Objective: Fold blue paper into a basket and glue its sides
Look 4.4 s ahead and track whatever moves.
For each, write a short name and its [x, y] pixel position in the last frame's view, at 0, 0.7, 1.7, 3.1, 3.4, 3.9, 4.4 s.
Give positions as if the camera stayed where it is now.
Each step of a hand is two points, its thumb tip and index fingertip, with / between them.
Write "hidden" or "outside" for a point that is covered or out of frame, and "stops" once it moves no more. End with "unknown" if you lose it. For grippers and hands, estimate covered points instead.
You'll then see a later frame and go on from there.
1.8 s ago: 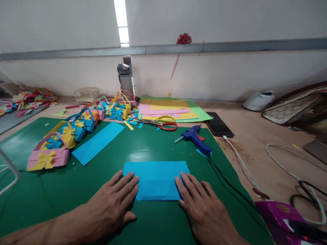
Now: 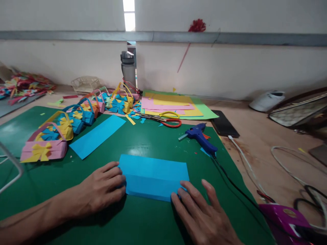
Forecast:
large creased blue paper sheet: [153, 178] [150, 179] [155, 185] [144, 175] [146, 171] stops
left hand: [121, 190]/[125, 191] [125, 201]/[131, 185] [155, 171]/[163, 155] [147, 197]/[149, 193] [146, 204]/[148, 199] [149, 218]/[147, 215] [149, 222]/[144, 225]
right hand: [186, 210]/[172, 198] [183, 206]/[174, 198] [185, 214]/[172, 203] [157, 159]/[151, 146] [158, 149]/[163, 153] [159, 145]/[167, 144] [158, 144]/[166, 144]

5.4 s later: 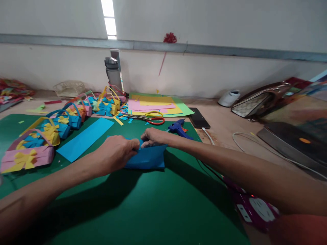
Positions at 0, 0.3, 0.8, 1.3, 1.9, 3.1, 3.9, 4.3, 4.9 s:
large creased blue paper sheet: [141, 157] [138, 157] [132, 161] [130, 159] [132, 159] [143, 178] [137, 183] [140, 183] [136, 185]
left hand: [133, 150]/[131, 155] [131, 147]/[132, 151] [132, 149]/[133, 150] [131, 149]/[133, 150] [132, 149]/[132, 150] [136, 188]/[138, 192] [141, 228]/[139, 227] [149, 219]/[149, 186] [126, 183]/[133, 176]
right hand: [143, 145]/[145, 144] [152, 123]/[154, 129] [150, 176]/[148, 177] [134, 182]/[119, 174] [115, 193]/[99, 183] [138, 158]/[140, 158] [145, 147]/[146, 149] [144, 148]/[145, 149] [145, 179]/[142, 174]

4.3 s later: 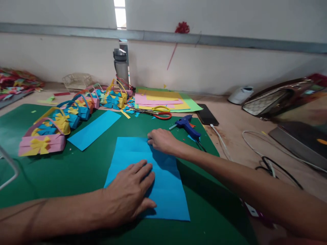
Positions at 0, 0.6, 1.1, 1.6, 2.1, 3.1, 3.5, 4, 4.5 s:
large creased blue paper sheet: [147, 174] [144, 176] [142, 177] [147, 173] [147, 171] [156, 174] stops
left hand: [156, 208]/[156, 178] [135, 173]/[141, 167] [123, 151]/[122, 146] [127, 149]/[125, 142] [127, 145]/[124, 141] [124, 164]/[138, 155] [124, 167]/[139, 155] [126, 159]/[139, 150] [128, 161]/[137, 160]
right hand: [151, 141]/[152, 143] [152, 171]/[149, 167] [158, 170]/[151, 163] [130, 190]/[132, 173] [131, 192]/[132, 173] [141, 177]/[135, 171] [146, 179]/[140, 180] [150, 180]/[143, 183] [149, 165]/[146, 176]

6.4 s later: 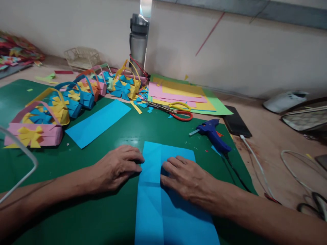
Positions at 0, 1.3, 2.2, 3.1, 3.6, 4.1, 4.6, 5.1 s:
large creased blue paper sheet: [172, 191] [164, 188] [166, 190] [169, 197] [169, 200] [169, 196] [169, 192] [167, 190]
left hand: [136, 168]/[142, 174] [138, 155]/[143, 164] [139, 161]/[143, 166] [161, 166]/[143, 172] [151, 163]/[140, 171] unknown
right hand: [169, 181]/[163, 180] [157, 202]/[137, 188] [165, 168]/[160, 162] [155, 161]/[151, 165] [158, 160]/[150, 162] [162, 162]/[157, 166] [160, 163]/[155, 170] [156, 166]/[154, 171]

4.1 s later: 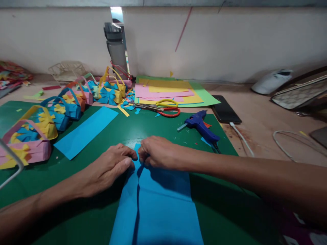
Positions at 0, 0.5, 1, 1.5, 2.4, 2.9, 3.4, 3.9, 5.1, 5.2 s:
large creased blue paper sheet: [158, 194] [157, 190] [156, 188] [156, 187] [153, 187] [153, 185] [154, 185] [152, 183] [153, 185] [154, 185]
right hand: [150, 161]/[146, 165] [149, 162]/[145, 170] [146, 165]/[144, 171] [144, 164]/[141, 171] [146, 166]/[143, 177] [143, 163]/[139, 176] [145, 167]/[137, 176] [145, 165]/[142, 174] [150, 167]/[145, 167] [149, 168]/[144, 169]

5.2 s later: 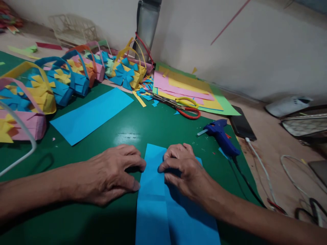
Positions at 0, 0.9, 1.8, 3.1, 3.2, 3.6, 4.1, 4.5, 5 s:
large creased blue paper sheet: [174, 196] [177, 217] [175, 211] [179, 214] [180, 214] [182, 210] [185, 210] [189, 208] [180, 209]
right hand: [164, 172]/[160, 173] [150, 173]/[159, 174] [151, 171]/[148, 165] [172, 160]/[168, 162] [176, 158]/[169, 162] [166, 167]/[169, 165] [152, 171]/[157, 156] [156, 165]/[152, 152] [167, 160]/[169, 143]

